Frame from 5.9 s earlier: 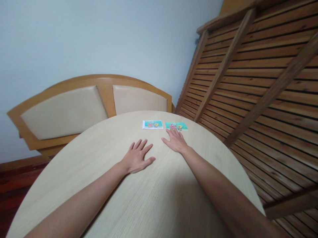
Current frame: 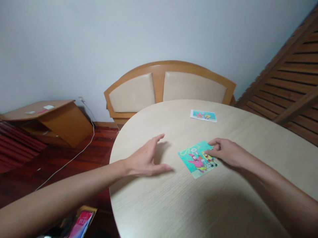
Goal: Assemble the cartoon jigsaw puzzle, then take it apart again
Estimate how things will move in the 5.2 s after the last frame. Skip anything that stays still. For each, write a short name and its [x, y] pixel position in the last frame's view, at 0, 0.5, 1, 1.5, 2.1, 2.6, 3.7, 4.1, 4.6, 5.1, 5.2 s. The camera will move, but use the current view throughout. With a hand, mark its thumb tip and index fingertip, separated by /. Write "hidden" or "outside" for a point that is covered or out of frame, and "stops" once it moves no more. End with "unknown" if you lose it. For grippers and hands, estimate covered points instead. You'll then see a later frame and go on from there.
SpongeBob cartoon jigsaw puzzle: [200, 159] [198, 155] [193, 154] [193, 155] [196, 161] [197, 160] [199, 145] [206, 147] stops
left hand: [169, 168]/[165, 136] [196, 169]/[198, 137] [185, 164]/[193, 138] [188, 161]/[194, 148] [189, 167]/[199, 147] [192, 163]/[197, 146] [198, 137]/[199, 134] [197, 146]/[201, 138] [197, 144]/[192, 141] [199, 144]/[190, 142] [199, 144]/[189, 142]
right hand: [204, 151]/[207, 149] [208, 146]/[205, 145] [195, 166]/[195, 144] [194, 168]/[195, 146] [197, 179]/[197, 152] [202, 160]/[198, 149] [202, 146]/[200, 141] [214, 138]/[208, 133] [206, 157]/[216, 149] [205, 159]/[212, 147] [206, 159]/[214, 149]

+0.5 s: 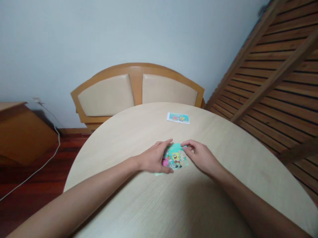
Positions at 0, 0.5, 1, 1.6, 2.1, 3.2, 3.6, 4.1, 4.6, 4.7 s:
SpongeBob cartoon jigsaw puzzle: [173, 158] [169, 158] [169, 159] [171, 165] [172, 164] [174, 148] [180, 149] stops
left hand: [171, 174]/[173, 140] [161, 170]/[168, 142] [164, 166]/[169, 152] [165, 172]/[173, 151] [167, 168]/[171, 149] [173, 140]/[174, 136] [173, 148]/[176, 140] [173, 146]/[169, 144] [174, 147]/[166, 145] [174, 147]/[165, 145]
right hand: [182, 148]/[180, 147] [170, 170]/[171, 147] [169, 173]/[171, 149] [172, 183]/[172, 155] [177, 163]/[173, 152] [177, 149]/[175, 144] [187, 140]/[181, 134] [181, 158]/[189, 150] [180, 160]/[186, 148] [181, 160]/[187, 150]

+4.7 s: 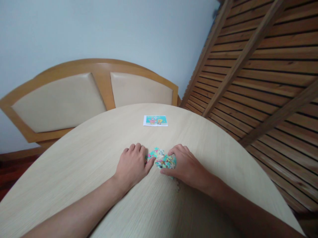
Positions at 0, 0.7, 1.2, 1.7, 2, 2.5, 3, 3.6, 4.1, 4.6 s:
SpongeBob cartoon jigsaw puzzle: [160, 159] [160, 162] [159, 163] [159, 164] [159, 165] [159, 165] stops
left hand: [154, 157]/[144, 156] [155, 158]/[144, 159] [154, 158]/[147, 161] [151, 148]/[148, 153] [152, 149]/[151, 152] [155, 153]/[155, 156] [157, 157]/[157, 159] [151, 150]/[152, 152] [156, 159]/[158, 153] [155, 160]/[156, 151]
right hand: [163, 171]/[168, 158] [162, 171]/[167, 164] [161, 165]/[158, 161] [164, 148]/[159, 150] [164, 148]/[157, 144] [159, 155]/[156, 154] [160, 154]/[159, 157] [164, 154]/[161, 152] [159, 163]/[157, 158] [163, 168]/[163, 153]

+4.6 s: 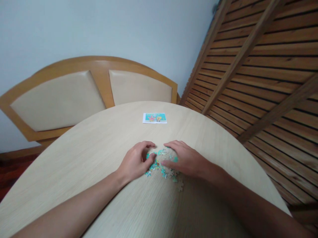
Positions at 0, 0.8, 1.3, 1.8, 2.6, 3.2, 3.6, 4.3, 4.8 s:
SpongeBob cartoon jigsaw puzzle: [160, 163] [165, 162] [163, 160] [160, 159] [162, 160] [159, 157] [151, 160] stops
left hand: [154, 156]/[155, 147] [162, 166]/[164, 152] [158, 154]/[160, 152] [154, 152]/[157, 147] [160, 156]/[159, 160] [153, 164]/[154, 149] [136, 175]/[142, 158] [140, 164]/[145, 154] [138, 167]/[142, 161]
right hand: [163, 164]/[163, 149] [169, 167]/[168, 155] [169, 154]/[165, 150] [167, 161]/[168, 159] [162, 154]/[161, 153] [159, 169]/[160, 150] [162, 155]/[159, 153] [163, 154]/[160, 148] [155, 173]/[152, 157]

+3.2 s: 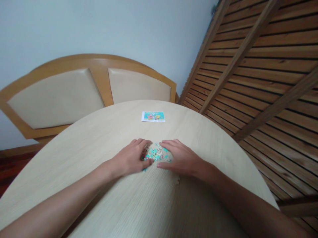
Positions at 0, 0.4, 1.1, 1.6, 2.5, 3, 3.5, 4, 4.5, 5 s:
SpongeBob cartoon jigsaw puzzle: [157, 154] [149, 156] [148, 158] [148, 158] [150, 162] [151, 162] [151, 161] [153, 161] [153, 160] [155, 159]
left hand: [151, 160]/[152, 146] [134, 171]/[141, 155] [138, 160]/[143, 151] [137, 163]/[141, 158] [139, 156]/[141, 155] [144, 150]/[146, 152] [153, 150]/[154, 149] [146, 157]/[147, 152] [145, 160]/[144, 162] [149, 169]/[151, 161]
right hand: [157, 165]/[158, 147] [160, 152]/[157, 150] [161, 151]/[158, 145] [153, 169]/[150, 154] [154, 161]/[152, 157] [159, 149]/[160, 154] [155, 152]/[156, 154] [160, 152]/[161, 148] [161, 155]/[161, 155] [162, 159]/[162, 151]

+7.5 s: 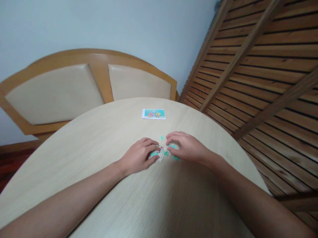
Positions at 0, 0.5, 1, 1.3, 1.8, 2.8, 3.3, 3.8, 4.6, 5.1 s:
SpongeBob cartoon jigsaw puzzle: [163, 152] [164, 152] [164, 150] [159, 152] [157, 149] [151, 154] [148, 153] [129, 151] [114, 128] [117, 127]
left hand: [159, 157]/[162, 152] [159, 155]/[162, 149] [159, 155]/[162, 154] [158, 153]/[161, 153] [152, 150]/[155, 144] [148, 153]/[152, 143] [147, 134]/[146, 142] [120, 116]/[134, 124] [107, 114]/[113, 115] [124, 125]/[123, 122]
right hand: [168, 149]/[165, 146] [168, 145]/[165, 145] [169, 144]/[165, 142] [162, 158]/[161, 155] [164, 153]/[162, 150] [154, 163]/[152, 146] [152, 157]/[153, 137] [116, 165]/[130, 136] [114, 115]/[114, 115] [157, 129]/[154, 133]

